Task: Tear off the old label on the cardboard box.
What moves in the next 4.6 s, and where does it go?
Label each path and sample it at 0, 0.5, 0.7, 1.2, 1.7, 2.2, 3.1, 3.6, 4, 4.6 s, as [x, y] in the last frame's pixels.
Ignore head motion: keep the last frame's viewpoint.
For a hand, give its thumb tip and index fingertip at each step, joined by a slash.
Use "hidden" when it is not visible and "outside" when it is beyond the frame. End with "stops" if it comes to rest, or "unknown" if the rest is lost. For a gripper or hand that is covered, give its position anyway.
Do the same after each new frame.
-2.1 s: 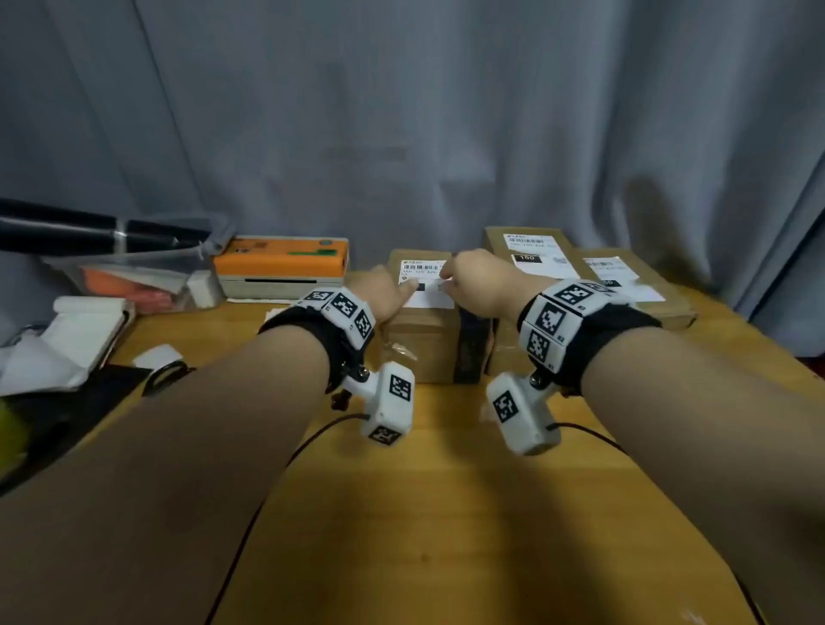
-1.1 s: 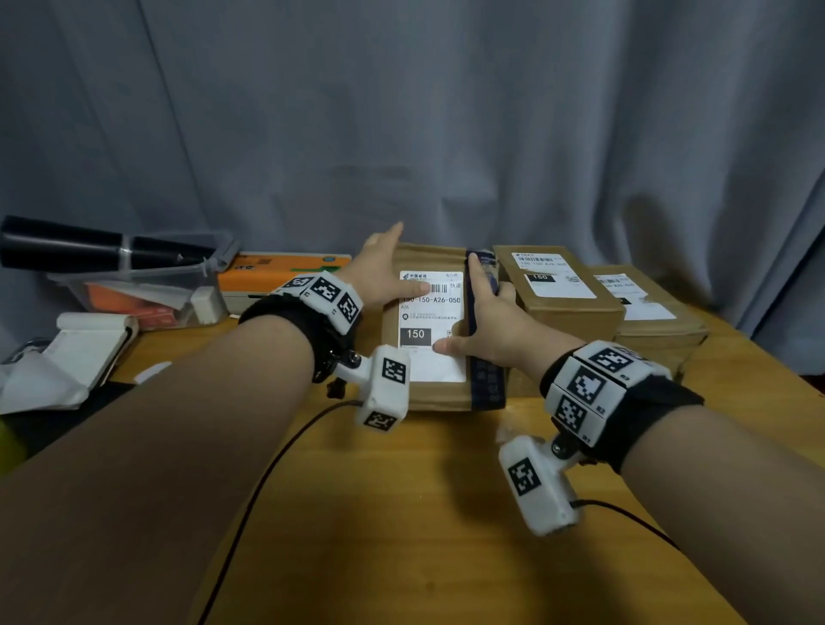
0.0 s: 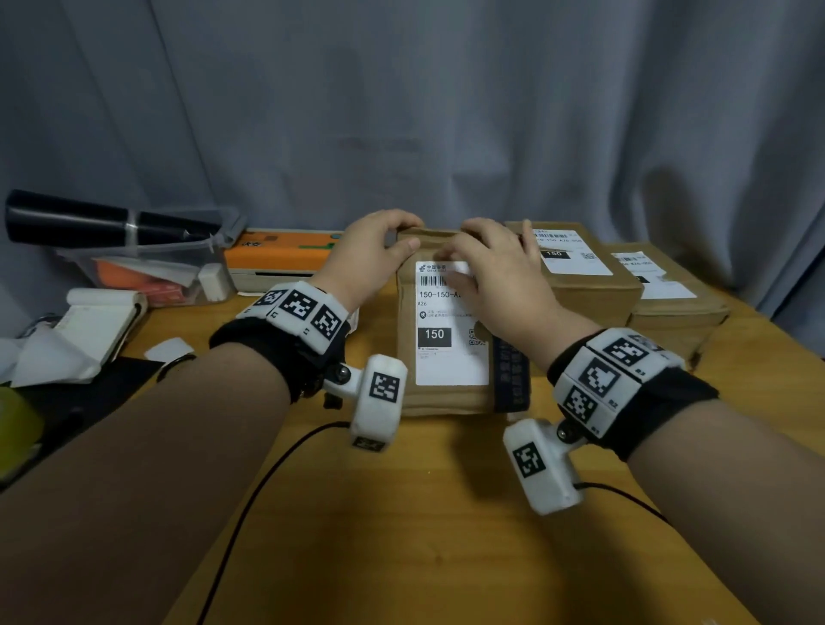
cardboard box with blue tape: [460, 325] [462, 323] [460, 322] [460, 322] [467, 326] [478, 336] [476, 342] [479, 338] [476, 332] [476, 326]
old white shipping label: [451, 323] [454, 324] [453, 323] [453, 324] [459, 328] [474, 340] [471, 346] [474, 342] [470, 335] [468, 330]
left hand: [416, 237]/[423, 222] [409, 247]/[418, 224] [410, 262]/[420, 221] [411, 262]/[419, 217] [417, 249]/[424, 218] [436, 242]/[444, 226] [432, 244]/[438, 234] [434, 240]/[443, 230] [434, 254]/[441, 230] [432, 249]/[439, 226]
right hand: [449, 268]/[442, 254] [436, 261]/[414, 257] [439, 262]/[424, 261] [437, 263]/[419, 260] [434, 275]/[427, 268] [449, 280]/[437, 267] [437, 284]/[435, 280] [451, 285]/[442, 276] [441, 266]/[443, 263] [473, 285]/[459, 248]

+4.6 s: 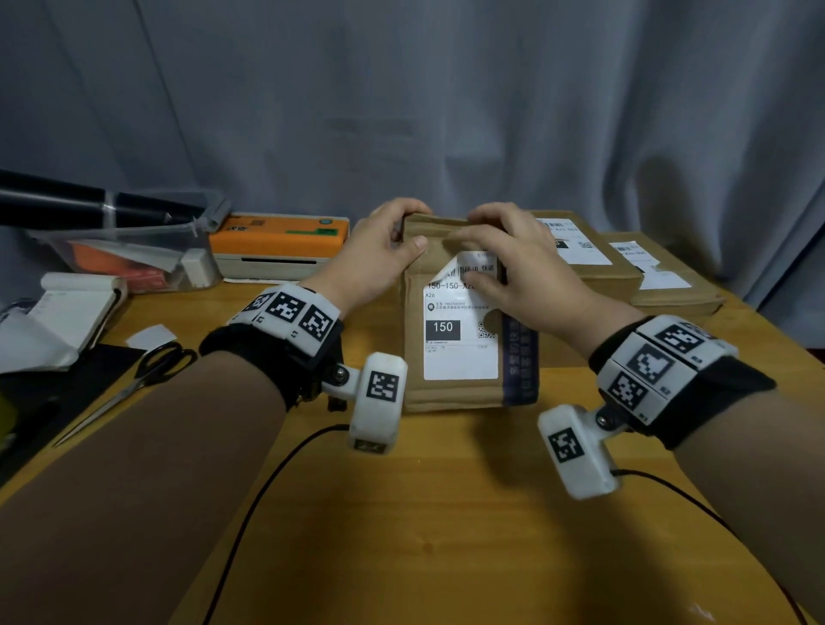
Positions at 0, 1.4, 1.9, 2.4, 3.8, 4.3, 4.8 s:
cardboard box with blue tape: [468, 314] [471, 317] [471, 314] [460, 304] [456, 322] [455, 319] [448, 313]
old white shipping label: [460, 318] [474, 327] [476, 327] [469, 318] [454, 278] [469, 274] [530, 212]
left hand: [424, 235]/[431, 212] [437, 236]/[435, 219] [455, 271]/[433, 219] [436, 260]/[413, 218] [448, 332]/[426, 271] [434, 321]/[420, 274] [446, 278]/[422, 279]
right hand: [466, 272]/[452, 234] [484, 276]/[480, 272] [496, 268]/[486, 254] [501, 277]/[505, 280] [469, 224]/[475, 231] [508, 216]/[512, 233] [553, 195]/[572, 180]

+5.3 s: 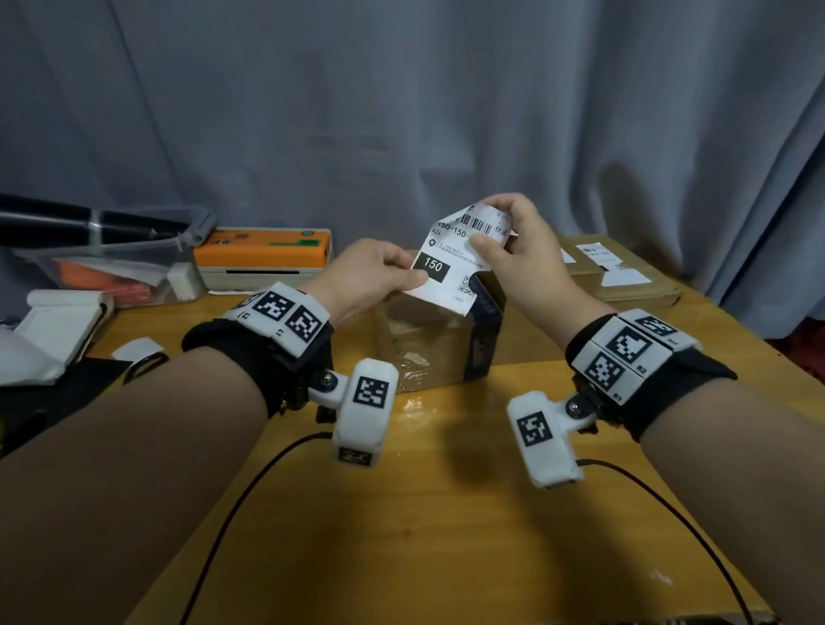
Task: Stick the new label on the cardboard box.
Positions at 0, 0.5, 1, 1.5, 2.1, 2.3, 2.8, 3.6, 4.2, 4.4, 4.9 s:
old white shipping label: [456, 256] [377, 351] [356, 387] [297, 405] [284, 444] stops
new white shipping label with backing: hidden [258, 342] [258, 342] [258, 342] [291, 295] [296, 297] [278, 288] [456, 239] [448, 248] [418, 202] [410, 233]
left hand: [428, 277]/[428, 273] [371, 331]/[362, 305] [371, 377]/[364, 382] [298, 386]/[280, 389] [307, 307]/[316, 283] [309, 335]/[313, 297] [303, 291]/[300, 295] [424, 212]/[427, 228] [421, 231]/[418, 244] [404, 231]/[414, 237] [403, 231]/[411, 231]
right hand: [474, 234]/[479, 207] [409, 312]/[411, 350] [373, 368]/[370, 380] [338, 340]/[341, 352] [362, 238]/[359, 249] [355, 236]/[353, 247] [360, 243]/[358, 255] [472, 199]/[466, 214] [439, 212]/[457, 217] [417, 228]/[425, 226] [413, 246]/[409, 222]

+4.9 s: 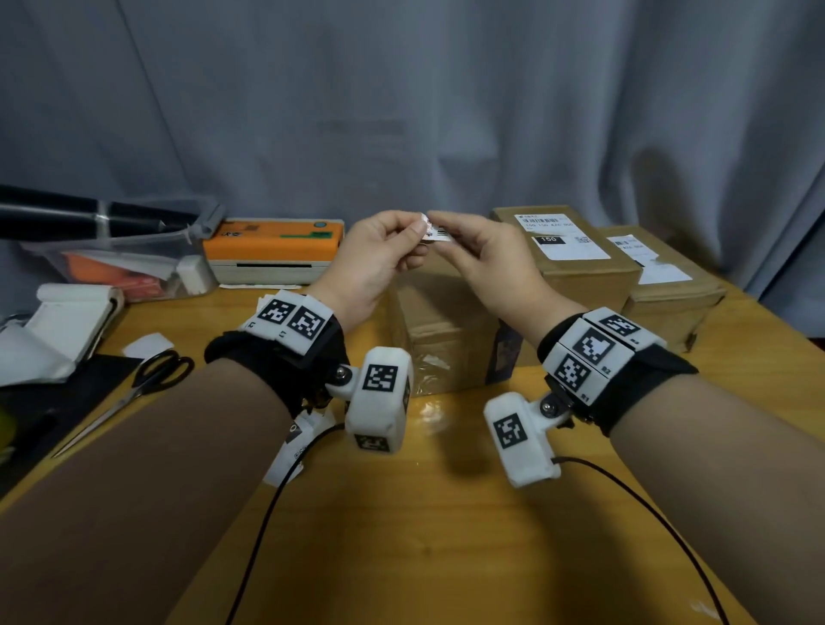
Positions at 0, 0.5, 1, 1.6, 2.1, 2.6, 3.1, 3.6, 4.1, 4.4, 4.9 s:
new white shipping label with backing: [438, 233] [448, 222] [443, 220] [450, 222] [447, 220] [461, 257] [452, 246] [447, 243] [439, 249] [441, 254] [453, 269]
left hand: [423, 225]/[433, 225] [440, 226]/[448, 232] [439, 219]/[445, 225] [443, 223]/[451, 226] [442, 215]/[449, 219] [445, 217]/[447, 224] [431, 239]/[436, 245] [420, 246]/[421, 255] [406, 222]/[424, 242] [422, 225]/[419, 238] [442, 231]/[434, 238]
right hand: [435, 242]/[430, 215] [465, 226]/[451, 206] [457, 225]/[445, 204] [455, 230]/[444, 212] [448, 223]/[448, 216] [452, 217]/[448, 223] [458, 225]/[452, 232] [470, 222]/[463, 230] [455, 225]/[441, 222] [451, 228]/[438, 232] [440, 233]/[438, 233]

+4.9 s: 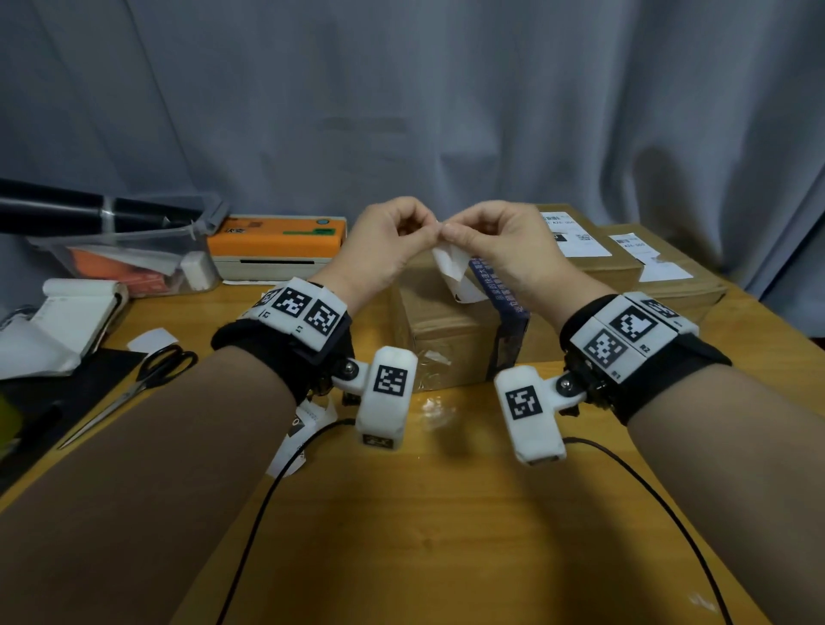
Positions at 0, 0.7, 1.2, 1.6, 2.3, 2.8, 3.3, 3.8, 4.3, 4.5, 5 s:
new white shipping label with backing: [455, 264] [444, 230] [459, 238] [460, 233] [448, 219] [441, 217] [440, 216] [428, 222] stops
left hand: [444, 227]/[437, 233] [429, 219]/[427, 232] [444, 217]/[438, 224] [451, 191]/[446, 213] [410, 206]/[412, 224] [384, 211]/[395, 224] [438, 230]/[427, 216] [416, 218]/[413, 213] [434, 227]/[407, 203] [430, 226]/[399, 199] [407, 228]/[379, 200]
right hand: [442, 229]/[441, 229] [459, 203]/[459, 221] [450, 199]/[448, 211] [458, 195]/[453, 206] [478, 191]/[467, 199] [485, 197]/[474, 204] [482, 189]/[468, 203] [471, 200]/[443, 224] [453, 221]/[451, 246] [457, 233]/[460, 248] [467, 222]/[467, 233]

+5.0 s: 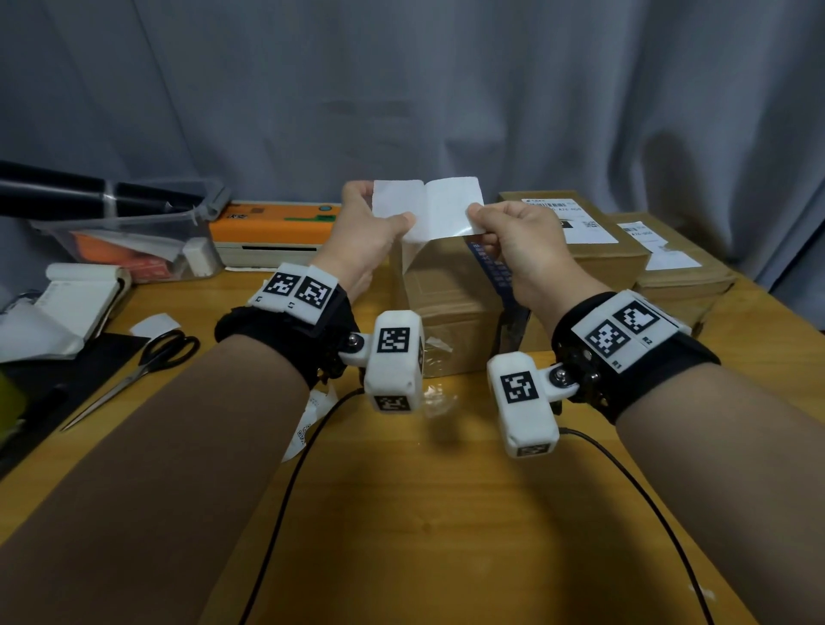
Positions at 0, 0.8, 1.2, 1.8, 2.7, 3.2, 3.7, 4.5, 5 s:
new white shipping label with backing: [433, 210] [436, 213] [445, 217] [436, 227] [441, 217] [451, 212] [455, 205] stops
left hand: [410, 213]/[381, 184] [389, 211]/[389, 204] [420, 202]/[400, 213] [408, 203]/[400, 199] [379, 209]/[387, 198] [389, 221]/[383, 215] [372, 210]/[382, 213] [390, 190]/[382, 202] [369, 210]/[363, 219]
right hand: [471, 206]/[470, 218] [484, 209]/[482, 198] [479, 186]/[476, 194] [469, 181]/[460, 184] [488, 189]/[527, 160] [502, 179]/[527, 148] [508, 173]/[530, 142] [508, 177]/[549, 160] [516, 175]/[555, 162]

